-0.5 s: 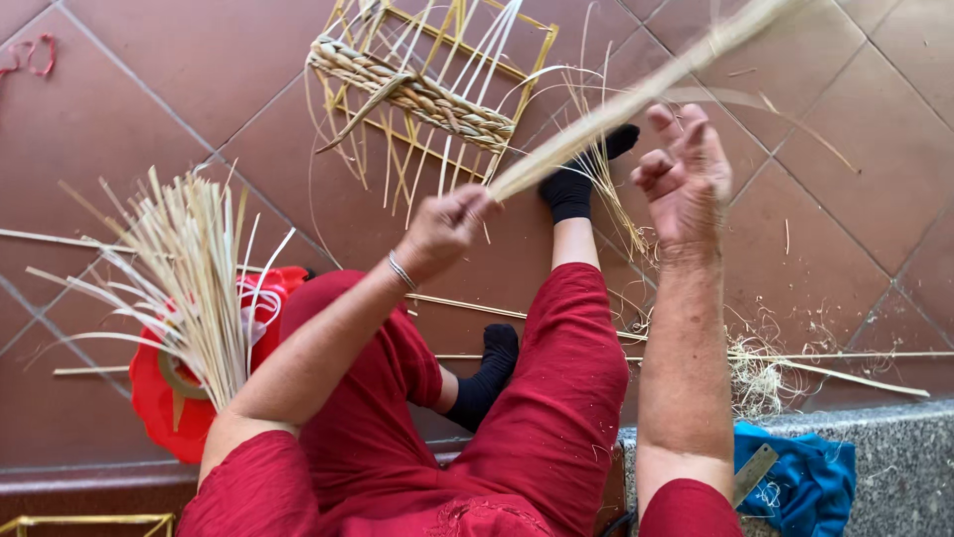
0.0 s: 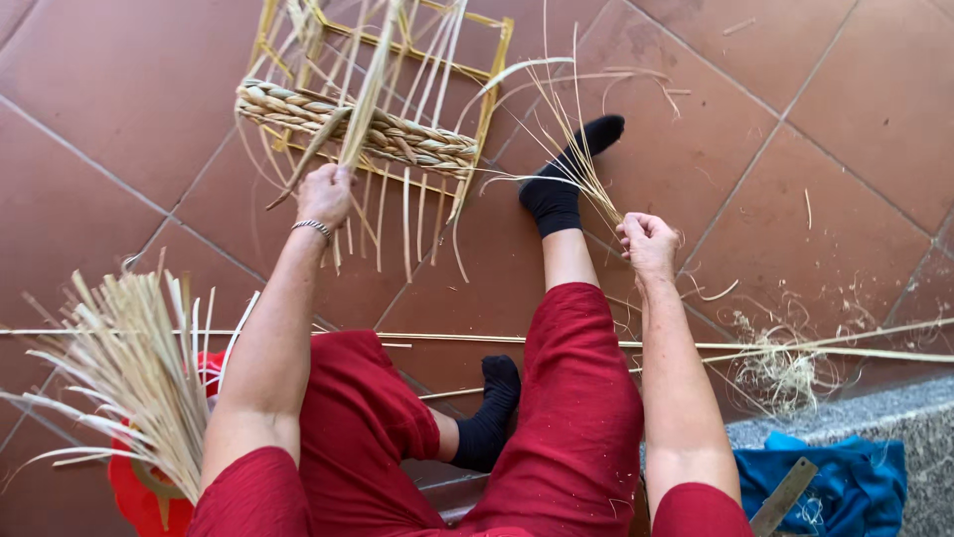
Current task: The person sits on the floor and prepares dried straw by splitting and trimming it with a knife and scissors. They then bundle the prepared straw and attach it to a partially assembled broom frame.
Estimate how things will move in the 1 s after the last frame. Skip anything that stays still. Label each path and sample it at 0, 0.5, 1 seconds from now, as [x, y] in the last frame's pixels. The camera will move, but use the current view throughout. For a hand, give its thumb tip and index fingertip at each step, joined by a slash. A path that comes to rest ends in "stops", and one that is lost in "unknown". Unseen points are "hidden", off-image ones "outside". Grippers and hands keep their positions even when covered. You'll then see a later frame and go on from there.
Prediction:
long thick bundle of straw strips: [370, 90] [342, 119] [375, 68]
small bunch of thin straw strands: [587, 170] [564, 178] [601, 146]
left hand: [348, 162]/[353, 177] [328, 165]/[320, 165] [349, 165]/[336, 137]
right hand: [626, 216]/[625, 218] [583, 237]/[613, 195] [622, 220]/[617, 223]

